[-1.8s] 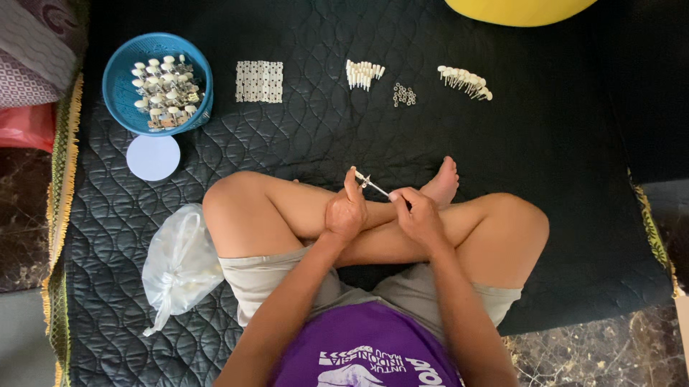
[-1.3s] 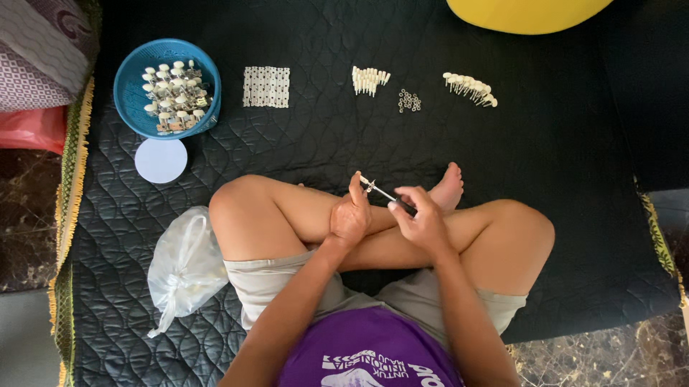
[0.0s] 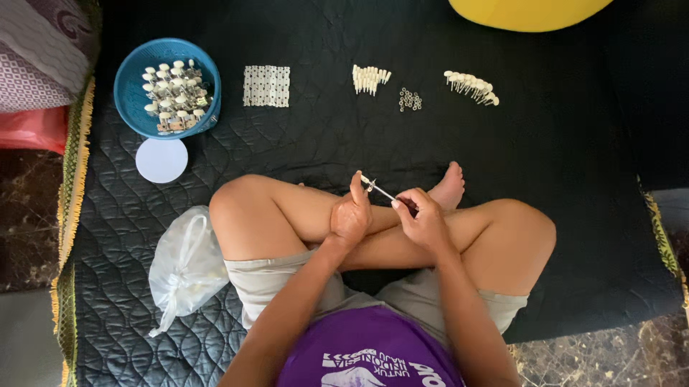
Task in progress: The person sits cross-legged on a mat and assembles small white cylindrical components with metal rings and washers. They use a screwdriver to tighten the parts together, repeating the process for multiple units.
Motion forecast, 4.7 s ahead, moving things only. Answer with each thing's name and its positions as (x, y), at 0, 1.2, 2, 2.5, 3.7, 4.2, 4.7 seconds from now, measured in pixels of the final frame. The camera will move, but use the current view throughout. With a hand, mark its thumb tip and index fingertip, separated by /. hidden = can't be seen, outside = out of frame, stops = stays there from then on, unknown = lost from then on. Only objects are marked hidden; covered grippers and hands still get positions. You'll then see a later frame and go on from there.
metal guitar tuner plate assembly: (369, 187) (369, 187) (369, 187) (369, 186) (369, 187) (371, 186) (360, 173)
left hand: (366, 194)/(357, 170) (366, 194)/(358, 171) (365, 194)/(357, 171) (365, 194)/(357, 171) (364, 194)/(358, 170) (366, 193)/(359, 171) (358, 184)/(348, 157)

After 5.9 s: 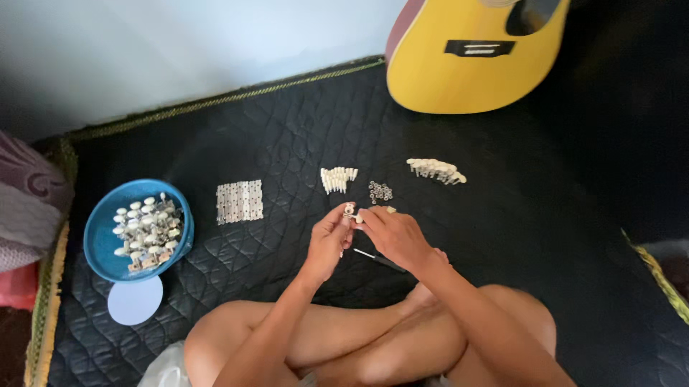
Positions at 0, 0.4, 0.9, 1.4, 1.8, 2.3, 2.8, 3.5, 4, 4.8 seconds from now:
metal guitar tuner plate assembly: (349, 216) (342, 224) (348, 234) stops
left hand: (347, 220)/(354, 206) (341, 232)/(347, 213) (347, 240)/(352, 221) (343, 236)/(348, 217) (341, 236)/(350, 221) (340, 240)/(349, 220) (338, 231)/(347, 217) (341, 234)/(353, 220) stops
right hand: (362, 225)/(359, 213) (354, 231)/(350, 221) (358, 229)/(362, 244) (353, 225)/(358, 238) (356, 234)/(358, 240) (354, 239)/(360, 240) (348, 240)/(353, 231) (353, 236)/(359, 239) (350, 237)/(354, 229) (352, 229)/(357, 242)

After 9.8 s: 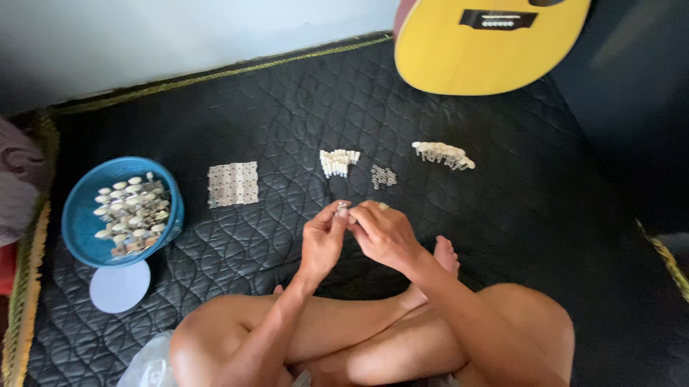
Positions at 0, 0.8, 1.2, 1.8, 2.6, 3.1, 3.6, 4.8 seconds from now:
metal guitar tuner plate assembly: (342, 212) (344, 212) (344, 213) (352, 208) (344, 206) (346, 200) (342, 196) (356, 206)
tuning key with white knob: (468, 166) (468, 166) (468, 166) (468, 166) (480, 172) (466, 167) (467, 174) (363, 216)
left hand: (344, 212)/(350, 202) (346, 211)/(352, 204) (345, 210)/(351, 203) (347, 216)/(355, 205) (345, 216)/(352, 207) (344, 217)/(352, 203) (341, 211)/(351, 202) (353, 221)/(365, 219)
right hand: (351, 223)/(350, 217) (349, 225)/(352, 219) (350, 224)/(353, 216) (360, 213)/(359, 206) (475, 174)/(482, 164) (460, 173)/(474, 166) (465, 177)/(469, 173) (367, 219)/(362, 214)

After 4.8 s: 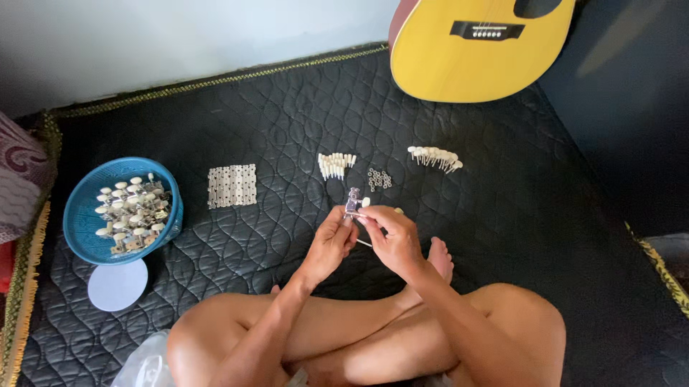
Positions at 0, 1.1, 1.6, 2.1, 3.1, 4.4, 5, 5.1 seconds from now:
metal guitar tuner plate assembly: (351, 206) (342, 210) (346, 212) (337, 212) (343, 213) (302, 194) (301, 183) (303, 183)
tuning key with white knob: (357, 215) (346, 222) (350, 225) (345, 226) (348, 228) (311, 207) (311, 190) (312, 190)
left hand: (348, 220)/(360, 219) (337, 218)/(349, 229) (338, 220)/(347, 228) (329, 221)/(340, 228) (335, 222)/(346, 227) (302, 202)/(312, 210) (306, 200)/(314, 194) (306, 202)/(313, 193)
right hand: (362, 218)/(357, 213) (351, 223)/(344, 223) (355, 226)/(354, 229) (349, 231)/(347, 225) (356, 222)/(353, 235) (357, 218)/(357, 209) (342, 181)/(341, 165) (343, 181)/(341, 168)

